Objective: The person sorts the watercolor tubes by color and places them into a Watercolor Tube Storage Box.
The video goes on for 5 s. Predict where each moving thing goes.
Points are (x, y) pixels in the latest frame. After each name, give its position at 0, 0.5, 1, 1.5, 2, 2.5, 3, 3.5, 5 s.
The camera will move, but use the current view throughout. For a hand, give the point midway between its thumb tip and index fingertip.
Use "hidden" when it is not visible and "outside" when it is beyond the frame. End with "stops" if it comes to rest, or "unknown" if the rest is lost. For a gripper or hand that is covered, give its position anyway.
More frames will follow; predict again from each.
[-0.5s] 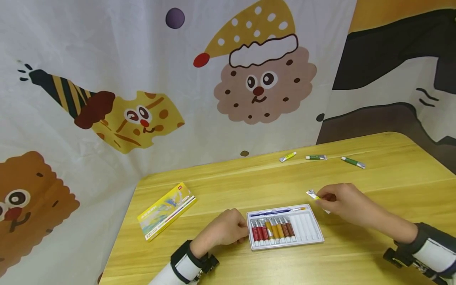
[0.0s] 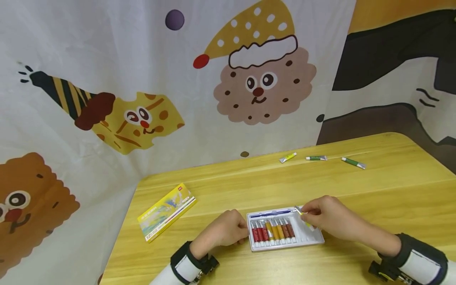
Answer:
yellow paint tube: (304, 218) (298, 230) stops
right hand: (303, 218) (298, 233) (295, 232) (299, 234) (300, 236) (300, 236) (300, 237) (295, 209) (296, 166)

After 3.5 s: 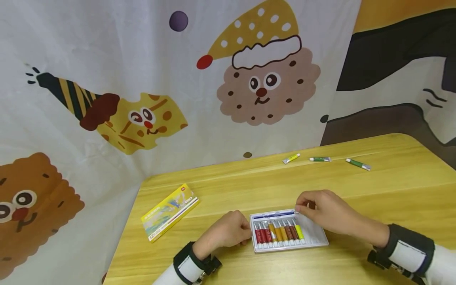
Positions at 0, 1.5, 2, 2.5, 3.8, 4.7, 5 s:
yellow paint tube: (291, 158) (291, 163) (301, 161) (306, 175) (303, 228) stops
right hand: (299, 210) (299, 167) (305, 165) (309, 181) (305, 231) (311, 240) (311, 240)

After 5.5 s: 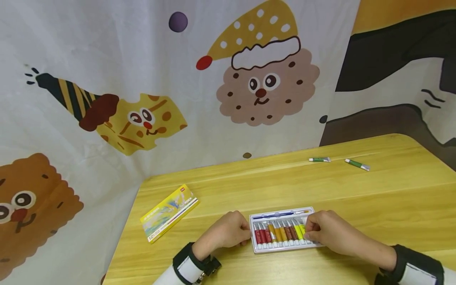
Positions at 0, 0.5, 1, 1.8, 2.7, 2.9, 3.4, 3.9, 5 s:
green paint tube: (357, 164) (357, 164) (357, 164) hidden (354, 160) (355, 161) (355, 158) (342, 172) (309, 228)
right hand: (310, 240) (310, 242) (308, 240) (334, 164) (362, 163) (362, 165) (362, 161) (343, 174) (308, 228)

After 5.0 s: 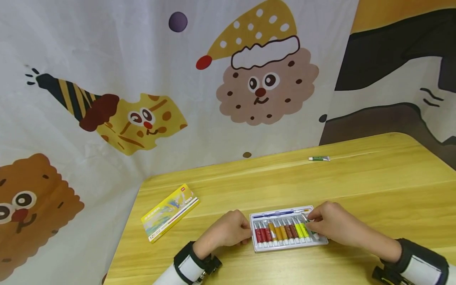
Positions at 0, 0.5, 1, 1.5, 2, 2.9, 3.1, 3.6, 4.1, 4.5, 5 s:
right hand: (308, 227) (310, 230) (315, 237) (315, 238) (315, 239) (312, 228) (316, 207) (318, 167) (324, 160) (329, 155) (326, 165)

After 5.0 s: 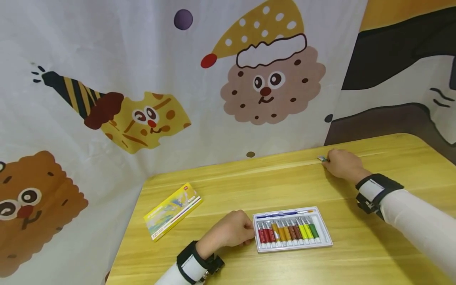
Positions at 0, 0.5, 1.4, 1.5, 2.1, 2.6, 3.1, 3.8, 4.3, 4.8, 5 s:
green paint tube: (324, 160) (330, 157) (327, 192) (326, 201) (318, 225) (318, 230) stops
right hand: (331, 166) (335, 161) (329, 197) (328, 204) (318, 227) (320, 230) (324, 235) (326, 236) unknown

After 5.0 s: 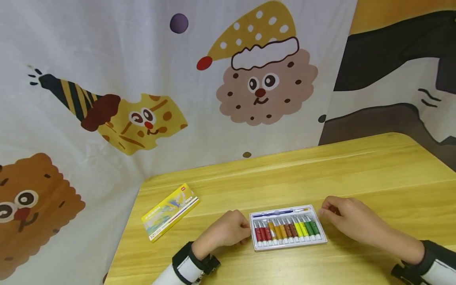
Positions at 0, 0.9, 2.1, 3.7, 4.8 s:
yellow paint tube: (299, 230) (299, 230) (299, 230) (296, 226) (284, 208)
yellow paint tube: (304, 229) (304, 229) (304, 229) (301, 225) (289, 208)
green paint tube: (309, 228) (309, 228) (309, 228) (307, 224) (293, 208)
green paint tube: (314, 227) (314, 227) (314, 227) (312, 223) (298, 207)
white paint tube tray: (288, 227) (288, 227) (288, 227) (285, 223) (273, 207)
yellow watercolor box: (170, 211) (170, 211) (170, 211) hidden (200, 215)
left hand: (251, 237) (221, 210) (202, 207) unknown
right hand: (324, 215) (358, 195) (338, 211) (322, 223) (306, 207)

